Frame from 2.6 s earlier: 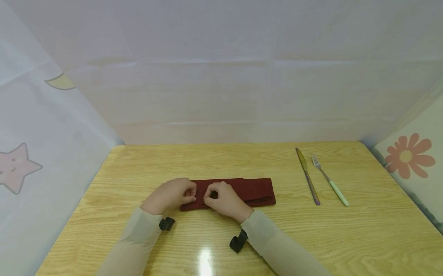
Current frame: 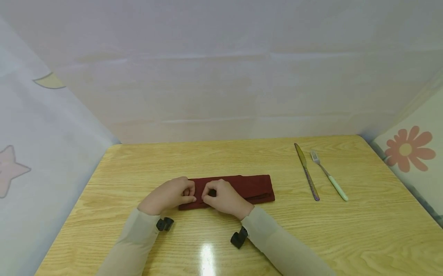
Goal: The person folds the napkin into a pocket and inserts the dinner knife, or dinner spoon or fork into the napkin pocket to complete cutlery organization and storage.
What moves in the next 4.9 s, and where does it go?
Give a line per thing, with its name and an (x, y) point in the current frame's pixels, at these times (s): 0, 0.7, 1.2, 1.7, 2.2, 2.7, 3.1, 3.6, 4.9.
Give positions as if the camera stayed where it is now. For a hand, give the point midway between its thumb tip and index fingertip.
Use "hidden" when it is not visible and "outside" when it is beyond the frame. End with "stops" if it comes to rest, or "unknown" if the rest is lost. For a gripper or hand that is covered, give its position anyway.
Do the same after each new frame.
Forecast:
dark red cloth napkin: (228, 190) (225, 192) (225, 192) (226, 191) (224, 193) (223, 192) (221, 173) (225, 183) (225, 192)
left hand: (187, 199) (183, 186) (186, 183) (186, 187) (185, 190) (185, 187) (182, 179) (178, 190) (193, 192)
right hand: (197, 198) (217, 178) (243, 175) (255, 181) (253, 183) (249, 185) (250, 172) (257, 180) (243, 198)

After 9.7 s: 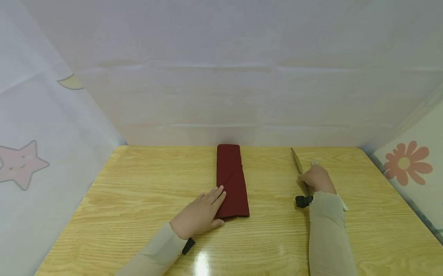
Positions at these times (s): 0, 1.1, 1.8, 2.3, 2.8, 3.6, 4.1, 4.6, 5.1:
dark red cloth napkin: (232, 180) (232, 180) (232, 181) (232, 181) (231, 183) (232, 184) (233, 186) (235, 188) (237, 189)
iridescent gold dinner knife: (302, 176) (269, 153) (238, 144) (226, 151) (220, 166) (222, 167) (224, 179) (225, 181) (227, 184)
right hand: (297, 181) (261, 156) (235, 149) (225, 154) (218, 169) (219, 162) (221, 174) (221, 178) (224, 181)

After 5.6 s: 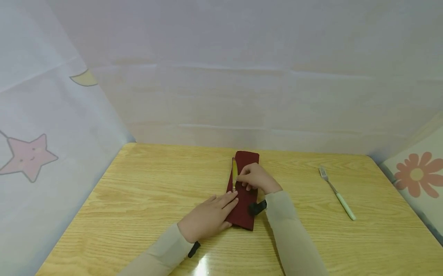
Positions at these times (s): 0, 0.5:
right hand: (232, 181) (252, 167)

